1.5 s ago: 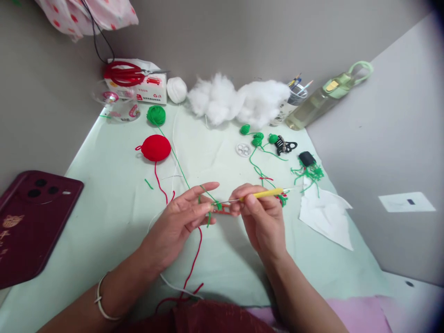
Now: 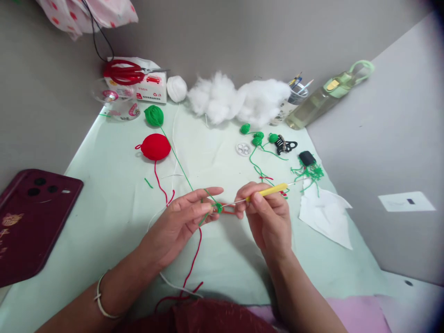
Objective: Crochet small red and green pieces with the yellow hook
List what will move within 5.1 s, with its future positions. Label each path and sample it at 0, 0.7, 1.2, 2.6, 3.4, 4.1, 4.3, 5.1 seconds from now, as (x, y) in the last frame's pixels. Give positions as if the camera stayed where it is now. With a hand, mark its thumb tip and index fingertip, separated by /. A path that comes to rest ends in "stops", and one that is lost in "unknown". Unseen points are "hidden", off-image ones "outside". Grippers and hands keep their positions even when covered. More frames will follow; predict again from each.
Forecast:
yellow crochet hook: (264, 192) (252, 236) (250, 233) (238, 241) (264, 194) (263, 195) (266, 195) (251, 227)
small green crochet piece: (219, 208) (216, 210) (215, 213) (216, 213) (220, 212) (226, 213) (226, 213) (219, 207)
small green yarn ball: (154, 116) (154, 116) (154, 116) (143, 127) stops
left hand: (218, 202)/(224, 190) (217, 201)/(223, 188) (220, 204)/(227, 191) (222, 206)/(221, 185) (218, 204)/(227, 187) (224, 207)/(227, 192) (224, 206)/(226, 192) (222, 204)/(218, 181)
right hand: (251, 194)/(241, 198) (228, 214)/(214, 211) (230, 214)/(215, 210) (225, 213)/(209, 208) (251, 194)/(242, 197) (246, 198)/(236, 200) (252, 196)/(240, 200) (227, 210)/(215, 207)

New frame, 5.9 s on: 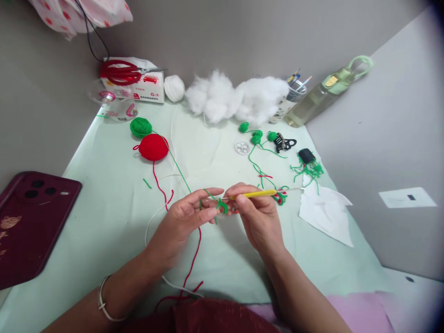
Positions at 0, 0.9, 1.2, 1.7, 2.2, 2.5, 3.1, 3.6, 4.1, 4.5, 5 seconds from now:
yellow crochet hook: (256, 194) (245, 207) (242, 207) (245, 200) (243, 202) (241, 198) (243, 204) (242, 204) (249, 213) (243, 203) (246, 213)
small green crochet piece: (222, 205) (217, 211) (217, 213) (218, 211) (217, 211) (216, 209) (214, 205) (215, 212) (217, 215) (216, 220) (215, 212)
left hand: (223, 206)/(224, 191) (220, 213)/(223, 194) (221, 214)/(221, 191) (219, 206)/(217, 189) (218, 213)/(221, 189) (217, 207)/(212, 186) (214, 203)/(213, 191) (219, 212)/(217, 187) (220, 212)/(219, 192) (221, 219)/(219, 187) (216, 205)/(212, 196)
right hand: (234, 197)/(228, 195) (218, 209)/(216, 208) (214, 210)/(216, 211) (218, 208)/(223, 203) (215, 210)/(220, 208) (214, 208)/(220, 203) (214, 204)/(222, 202) (212, 214)/(218, 209) (216, 212)/(224, 211) (209, 220)/(216, 213) (218, 208)/(226, 209)

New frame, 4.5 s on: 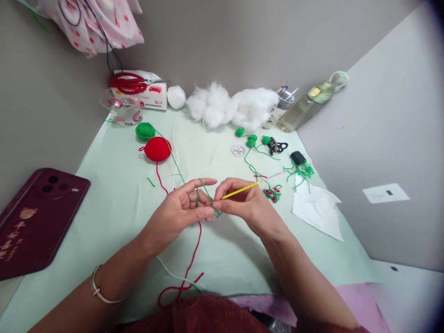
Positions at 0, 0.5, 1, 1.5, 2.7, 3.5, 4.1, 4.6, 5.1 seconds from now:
yellow crochet hook: (239, 191) (241, 201) (246, 196) (249, 207) hidden hidden hidden hidden (272, 229)
small green crochet piece: (216, 208) (215, 201) (216, 205) (218, 207) hidden outside outside (194, 304) (180, 218)
left hand: (220, 207)/(218, 182) (216, 196)/(212, 189) (216, 201)/(215, 182) (222, 204)/(220, 187) unknown
right hand: (210, 206)/(216, 202) (218, 197)/(224, 199) (216, 201)/(223, 199) (219, 203)/(226, 205) unknown

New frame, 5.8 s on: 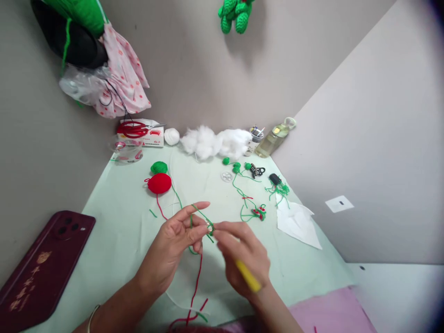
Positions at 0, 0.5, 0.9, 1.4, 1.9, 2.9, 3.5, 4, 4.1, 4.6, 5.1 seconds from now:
yellow crochet hook: (243, 270) (225, 252) (246, 210) (221, 251) (221, 244) (221, 251) (233, 247) (223, 252) (223, 252) (230, 243) (244, 219)
small green crochet piece: (210, 228) (210, 223) (214, 218) (207, 216) (209, 215) (207, 215) (206, 214) (201, 214) (201, 214) (203, 213) (203, 218)
left hand: (212, 221)/(212, 204) (216, 219)/(209, 198) (214, 210)/(214, 202) (211, 207)/(211, 197) (212, 210)/(211, 198) (207, 208)/(204, 198) (207, 207)/(204, 200) (202, 204)/(200, 200) (202, 205)/(200, 200) (201, 207)/(202, 198) (202, 207)/(204, 203)
right hand: (217, 241)/(205, 236) (217, 227)/(207, 219) (231, 209)/(224, 211) (213, 227)/(203, 220) (214, 222)/(204, 216) (215, 227)/(202, 225) (219, 230)/(207, 219) (212, 232)/(200, 230) (211, 235)/(199, 231) (215, 233)/(205, 225) (228, 221)/(221, 220)

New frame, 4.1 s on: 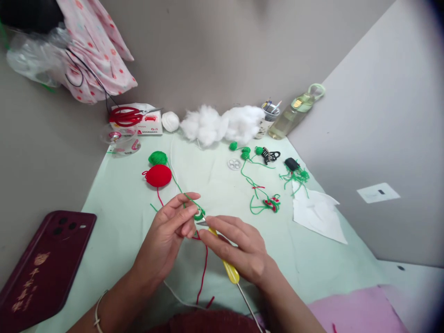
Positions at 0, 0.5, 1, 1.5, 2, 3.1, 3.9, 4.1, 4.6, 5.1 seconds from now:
yellow crochet hook: (227, 263) (236, 253) (253, 223) (248, 224) (253, 211) (262, 210) (254, 231) (252, 223) (254, 217) (225, 263)
small green crochet piece: (200, 215) (202, 214) (202, 220) (210, 224) (213, 226) (208, 221) (212, 224) (216, 225) (217, 226) (210, 223)
left hand: (200, 204)/(199, 197) (200, 206)/(201, 195) (200, 207)/(203, 201) (210, 213)/(213, 208) (212, 215)/(214, 204) (210, 214)/(213, 207) (214, 216)/(215, 203) (217, 219)/(213, 197) (217, 219)/(217, 205) (213, 215)/(213, 201)
right hand: (213, 239)/(197, 237) (217, 237)/(203, 231) (232, 226)/(224, 224) (227, 222)/(217, 219) (238, 212)/(227, 215) (249, 208)/(239, 210) (231, 225)/(220, 218) (230, 221)/(216, 218) (235, 214)/(225, 216) (219, 236)/(198, 236)

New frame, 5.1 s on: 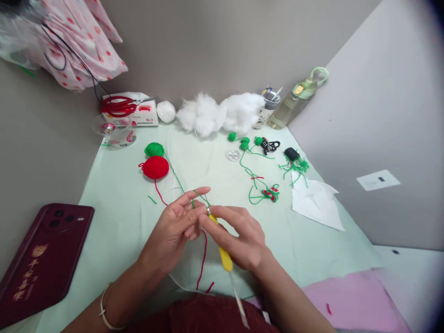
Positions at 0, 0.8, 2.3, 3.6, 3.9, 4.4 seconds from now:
yellow crochet hook: (223, 250) (259, 198) (252, 204) (263, 198) (254, 203) (237, 239)
right hand: (216, 224)/(195, 224) (248, 197)/(237, 199) (234, 203)/(223, 204) (250, 196)/(238, 200) (234, 204)/(223, 204) (220, 218)/(205, 216)

